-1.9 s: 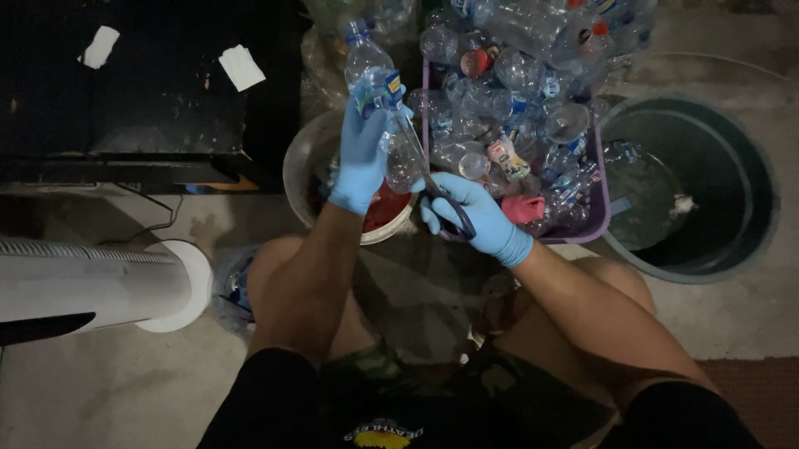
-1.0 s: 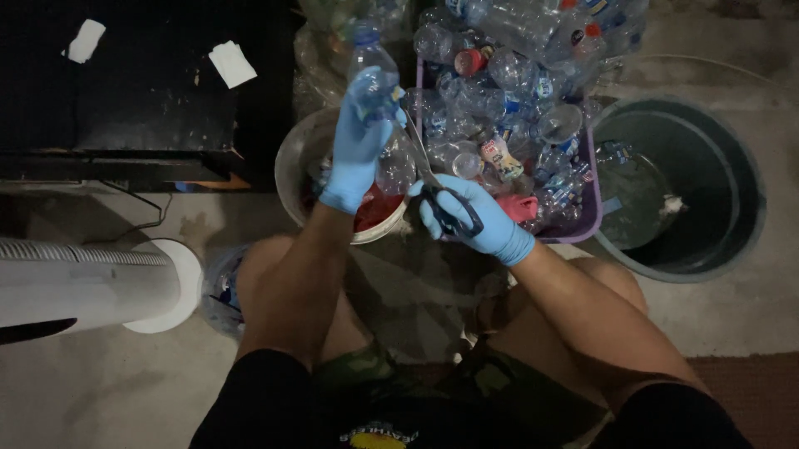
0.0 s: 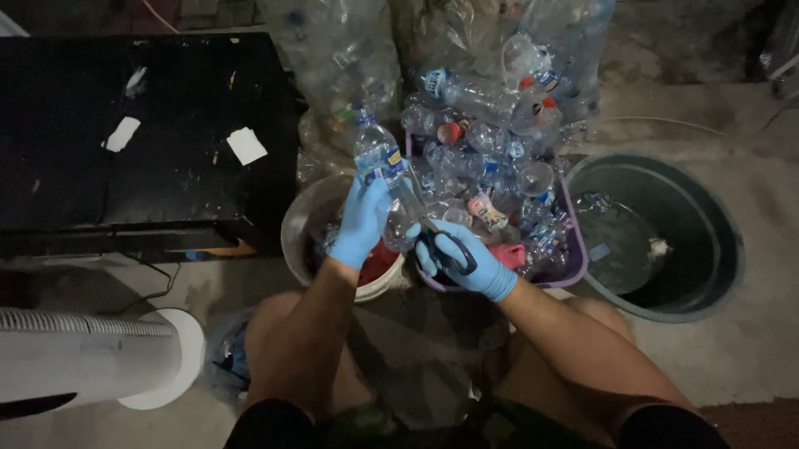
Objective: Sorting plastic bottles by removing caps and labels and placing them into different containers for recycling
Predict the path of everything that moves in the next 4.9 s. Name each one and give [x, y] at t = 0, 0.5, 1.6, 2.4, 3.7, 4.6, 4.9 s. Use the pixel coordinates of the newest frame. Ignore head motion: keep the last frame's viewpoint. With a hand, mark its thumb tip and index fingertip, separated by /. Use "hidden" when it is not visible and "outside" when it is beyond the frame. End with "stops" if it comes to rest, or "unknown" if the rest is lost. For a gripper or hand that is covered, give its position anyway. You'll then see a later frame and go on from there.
clear plastic bottle with blue neck ring: [386, 177] [386, 185] [364, 177] [371, 180] [420, 202] stops
blue and yellow bottle label: [380, 163] [382, 167] [356, 164] [361, 165] [420, 191] [405, 196] [407, 200]
dark-handled scissors: [429, 229] [426, 229] [434, 260] [426, 261] [429, 279] stops
left hand: [392, 176]/[384, 158] [387, 181]/[385, 162] [359, 166]/[355, 157] [364, 170]/[359, 159] [408, 193]/[400, 192] [399, 196]/[400, 189] [401, 193]/[399, 187]
right hand: [441, 237]/[416, 224] [431, 238]/[413, 224] [444, 277]/[451, 269] [426, 279]/[435, 264] [401, 234]/[441, 163] [414, 241]/[427, 185] [420, 234]/[427, 187]

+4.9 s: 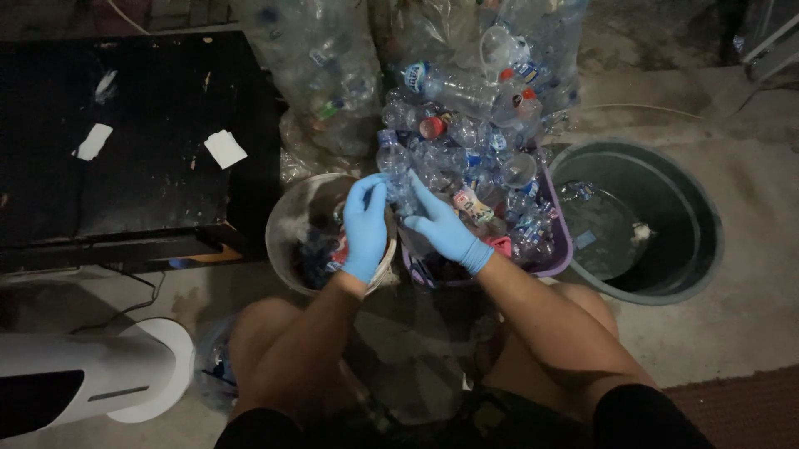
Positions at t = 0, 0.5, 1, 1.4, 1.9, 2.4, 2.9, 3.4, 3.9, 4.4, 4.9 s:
clear plastic bottle with blue neck ring: [402, 191] [402, 190] [404, 181] [403, 164] [427, 186] [395, 212] [381, 221] [395, 221] [400, 209] [395, 224] [392, 219]
blue and yellow bottle label: [391, 190] [382, 188] [390, 196] [368, 179] [332, 227] hidden hidden hidden hidden hidden hidden
left hand: [384, 183]/[382, 176] [378, 181]/[372, 170] [422, 203]/[382, 177] [363, 174]/[357, 172] [348, 215]/[334, 203] [356, 174]/[386, 152] [364, 178]/[379, 173] [407, 189]/[392, 188] [387, 172]/[394, 173] [398, 175]/[401, 162] [395, 176]/[385, 179]
right hand: [405, 223]/[410, 176] [411, 201]/[419, 160] [395, 223]/[426, 155] [401, 224]/[417, 159] [425, 213]/[427, 167] [427, 234]/[388, 222] [407, 233]/[381, 246] [387, 249]/[398, 237] [396, 242]/[402, 230] [394, 248]/[392, 244] [384, 236]/[396, 232]

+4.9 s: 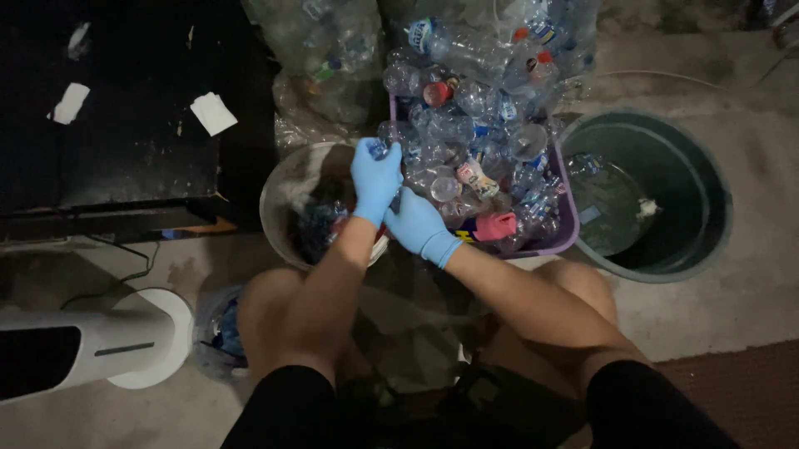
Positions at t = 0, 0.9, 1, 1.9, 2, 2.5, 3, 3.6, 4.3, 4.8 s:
clear plastic bottle with blue neck ring: [393, 190] [405, 189] [403, 187] [525, 111] [561, 115] [647, 172] [618, 218] [584, 214] hidden hidden
red bottle cap: [544, 57] [544, 57] [544, 57] [544, 57] [544, 57] [544, 57] [544, 57] [544, 57] [544, 57] [554, 43]
left hand: [397, 143]/[387, 146] [406, 149]/[395, 154] [408, 147]/[395, 150] [420, 159]/[395, 135] [416, 166]/[391, 142] [423, 173]/[409, 151] [437, 180]/[422, 156] [423, 178]/[410, 153] [437, 173]/[418, 152] [422, 177]/[403, 160]
right hand: [384, 208]/[397, 204] [413, 221]/[414, 212] [412, 221]/[414, 211] [517, 141]/[528, 140] [550, 141]/[556, 145] [648, 179]/[666, 193] [615, 219]/[611, 232] [597, 229]/[604, 233] [606, 126]/[628, 110] [539, 54]/[559, 47]

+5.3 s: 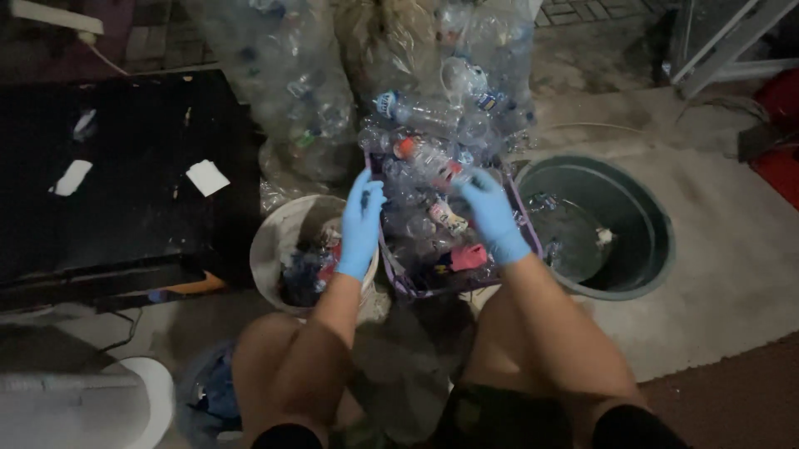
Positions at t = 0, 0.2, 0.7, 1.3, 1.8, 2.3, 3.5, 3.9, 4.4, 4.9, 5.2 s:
small clear bottle with red label: [437, 166] [419, 204] [430, 243] [426, 233] [416, 233] [397, 228] [373, 232] [372, 231] [378, 236] [415, 217] [415, 225]
red bottle cap: [404, 147] [383, 188] [409, 228] [405, 221] [398, 220] [324, 211] hidden hidden hidden hidden hidden
small tub of blue caps: [215, 392] [215, 392] [215, 392] [215, 392] [215, 392] hidden [234, 378] [234, 371] [231, 323] [243, 304] [243, 304]
left hand: [378, 191]/[369, 175] [379, 193]/[386, 179] [415, 240]/[414, 224] [410, 233]/[417, 207] [407, 227]/[403, 214] [333, 221]/[321, 204] [223, 335]/[215, 334] [284, 345]/[287, 346] [288, 328]/[285, 324] [224, 292]/[217, 291] [318, 184]/[319, 168]
right hand: [455, 179]/[457, 170] [440, 222]/[436, 191] [422, 270]/[413, 245] [416, 252]/[412, 228] [411, 248]/[416, 226] [393, 246]/[398, 217] [361, 255]/[366, 233] [360, 253]/[362, 228] [361, 260]/[365, 235] [388, 237]/[405, 224] [425, 212]/[419, 211]

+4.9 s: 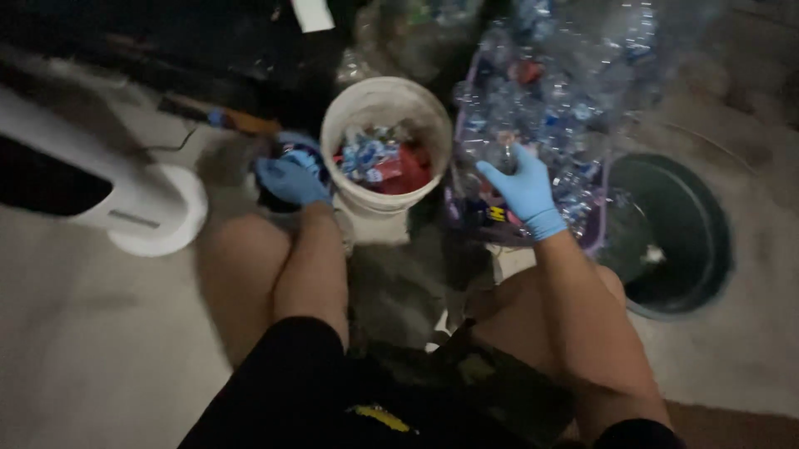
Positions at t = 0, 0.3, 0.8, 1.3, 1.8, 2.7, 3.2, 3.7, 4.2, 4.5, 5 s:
dark-handled scissors: [462, 214] [462, 214] [462, 214] [449, 209] [489, 195] [503, 197] [496, 190] [492, 192] [489, 195] [486, 205] [455, 212]
small clear bottle with red label: [503, 160] [503, 168] [504, 148] [453, 116] [451, 105] [447, 97] [460, 112] [456, 114] [450, 106] [407, 73] [437, 99]
left hand: [271, 159]/[264, 155] [427, 77]/[435, 58] [516, 111]/[521, 103] [453, 84]/[458, 82] [454, 66]/[458, 69] [451, 57]/[456, 58] [460, 73]/[473, 76] [455, 73]/[470, 75] [445, 64]/[458, 63] [398, 38]/[407, 26] [434, 63]/[440, 56]
right hand: [470, 169]/[492, 163] [523, 158]/[514, 154] [523, 151]/[517, 142] [446, 220]/[454, 206] [476, 211]/[477, 196] [506, 210]/[478, 192] [485, 207]/[472, 188] [479, 206]/[471, 194] [474, 208]/[468, 198] [477, 211]/[486, 204] [451, 217]/[461, 215]

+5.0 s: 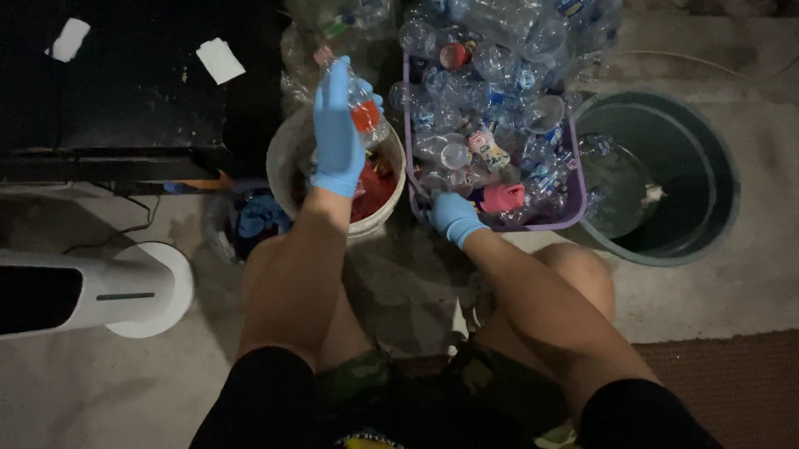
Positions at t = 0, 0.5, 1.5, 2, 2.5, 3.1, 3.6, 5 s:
small clear bottle with red label: [357, 105] [362, 106] [381, 116] [443, 117] [447, 115] [447, 111] [443, 113] [453, 114]
left hand: [339, 70]/[349, 57] [345, 73]/[357, 60] [367, 75]/[379, 71] [443, 138]/[408, 88] [434, 144]/[434, 139] [418, 128]/[415, 121] [438, 136]/[427, 127] [427, 133]/[423, 120]
right hand: [426, 209]/[437, 204] [432, 209]/[437, 200] [422, 159]/[417, 148] [446, 137]/[448, 132] [455, 138]/[457, 133] [454, 129]/[455, 114] [451, 141]/[463, 114] [458, 141]/[469, 108]

